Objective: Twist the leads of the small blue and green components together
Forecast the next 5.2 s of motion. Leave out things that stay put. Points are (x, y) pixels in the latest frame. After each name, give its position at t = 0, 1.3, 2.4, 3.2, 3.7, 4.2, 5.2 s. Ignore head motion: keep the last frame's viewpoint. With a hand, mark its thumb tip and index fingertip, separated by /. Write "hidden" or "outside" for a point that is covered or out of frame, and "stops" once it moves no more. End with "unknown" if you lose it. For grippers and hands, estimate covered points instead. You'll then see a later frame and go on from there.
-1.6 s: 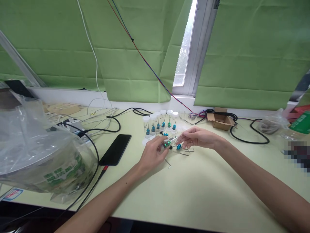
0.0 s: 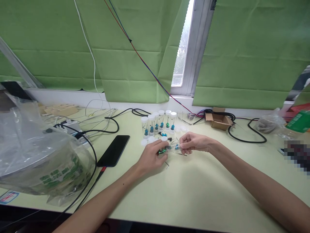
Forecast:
clear vial with green component: (167, 149) (165, 143) (162, 141) (167, 145) stops
thin metal pin: (167, 164) (168, 164) (174, 143) (175, 136) (173, 137) (173, 137) hidden
left hand: (164, 154)/(169, 147) (166, 146)/(166, 140) (164, 143)/(162, 139) (170, 149)/(169, 146) (172, 150)/(171, 147) (173, 149)/(171, 147) (173, 146)/(171, 145)
right hand: (180, 148)/(185, 150) (172, 164)/(169, 165) (185, 146)/(181, 150) (180, 133)/(177, 135) (177, 134)/(176, 134) (177, 133)/(176, 132) (167, 140)/(167, 141)

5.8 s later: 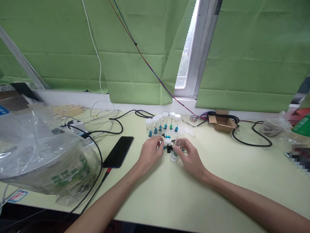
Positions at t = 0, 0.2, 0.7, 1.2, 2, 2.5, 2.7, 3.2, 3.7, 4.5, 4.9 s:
left hand: (164, 142)/(165, 146) (160, 143)/(160, 146) (162, 149)/(160, 148) (166, 142)/(166, 141) (161, 133)/(162, 138) (162, 133)/(168, 141) (161, 133)/(169, 141) (169, 141)/(168, 147) (167, 140)/(165, 150) (172, 144)/(166, 149) (170, 143)/(165, 150)
right hand: (175, 146)/(175, 146) (172, 153)/(173, 153) (172, 155)/(174, 153) (174, 154)/(175, 149) (172, 157)/(170, 147) (172, 158)/(170, 150) (172, 158)/(169, 150) (172, 159)/(170, 152) stops

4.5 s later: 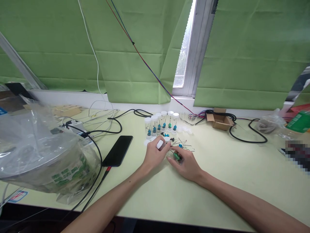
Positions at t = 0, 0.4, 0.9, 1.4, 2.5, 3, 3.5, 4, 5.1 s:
clear vial with green component: (172, 153) (172, 153) (173, 153) (173, 153) (193, 131) (186, 127) (184, 126) (183, 126) (175, 127)
white vial cap: (160, 144) (160, 145) (160, 145) (160, 145) (194, 124) (187, 119) (185, 118) (184, 118) (175, 120)
left hand: (170, 142)/(165, 147) (168, 141)/(164, 148) (167, 141)/(164, 148) (166, 141)/(164, 148) (175, 156)/(176, 162) (168, 140)/(169, 138) (170, 134)/(169, 133) (170, 135)/(169, 134) (170, 140)/(171, 142)
right hand: (170, 158)/(169, 151) (169, 158)/(169, 151) (169, 159)/(169, 151) (169, 159)/(168, 151) (188, 133)/(191, 131) (182, 129)/(185, 126) (180, 129)/(182, 124) (179, 129)/(181, 126) (172, 132)/(174, 132)

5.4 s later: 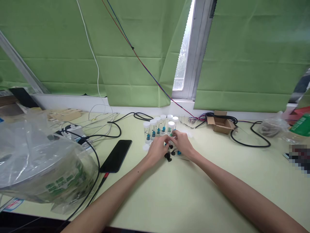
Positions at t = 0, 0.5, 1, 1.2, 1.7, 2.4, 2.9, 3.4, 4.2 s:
empty clear vial: hidden hidden (196, 128) (195, 128) (195, 135) (184, 159) (182, 159) (181, 159) (184, 151)
small black component: (150, 163) (150, 163) (150, 163) (150, 163) (150, 163) (150, 163) hidden hidden (171, 167)
left hand: (167, 143)/(171, 143) (166, 143)/(169, 143) (176, 150)/(173, 156) (183, 162)/(177, 169) (189, 172)/(178, 180) (176, 153)/(178, 159) (155, 154)/(152, 156) (156, 162)/(160, 164) (172, 166)/(170, 169)
right hand: (170, 137)/(170, 137) (170, 138)/(170, 137) (193, 128)/(199, 123) (191, 130)/(198, 122) (190, 133)/(193, 132) (178, 163)/(180, 159) (178, 166)/(179, 161) (178, 167)/(178, 161) (181, 159)/(181, 149)

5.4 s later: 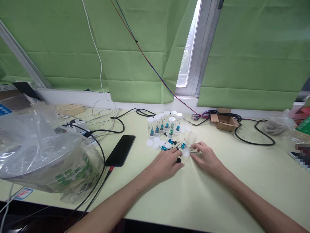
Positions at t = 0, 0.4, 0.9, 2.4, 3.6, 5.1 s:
small black component: (179, 160) (179, 160) (179, 160) (179, 160) (179, 160) (173, 156)
thin metal pin: (195, 153) (193, 151) (193, 152) (192, 153) (184, 156) (177, 150)
left hand: (182, 163)/(181, 161) (183, 162)/(176, 153) (181, 159)/(174, 151) (158, 147)/(162, 151) (175, 152)/(180, 154) (176, 156)/(175, 160)
right hand: (192, 153)/(190, 150) (192, 152)/(190, 152) (193, 151)/(192, 152) (192, 154)/(193, 160) (184, 159)/(185, 166) (178, 152)/(182, 160)

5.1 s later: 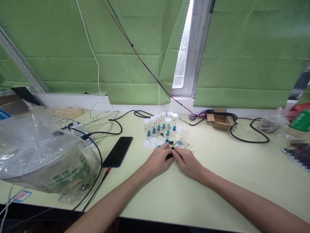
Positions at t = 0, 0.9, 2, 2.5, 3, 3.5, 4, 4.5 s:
empty clear vial: (183, 138) (183, 138) (183, 138) (183, 138) (183, 138) (183, 138) (183, 141) (190, 135)
small black component: (169, 156) (174, 153) (174, 152) (174, 153) (174, 153) (171, 148) (167, 146) (168, 147)
thin metal pin: (173, 150) (179, 150) (178, 151) (178, 150) (178, 151) (174, 145) (169, 140) (170, 141)
left hand: (172, 156)/(172, 160) (178, 155)/(179, 154) (176, 154)/(180, 154) (177, 154)/(181, 153) (177, 154)/(182, 152) (175, 149)/(176, 148) (172, 145)/(171, 145) (173, 146)/(173, 147)
right hand: (174, 152)/(178, 160) (182, 149)/(179, 150) (180, 150)/(178, 153) (182, 148)/(179, 150) (181, 148)/(179, 152) (187, 145)/(186, 146) (179, 146)/(185, 134) (187, 134)/(192, 128)

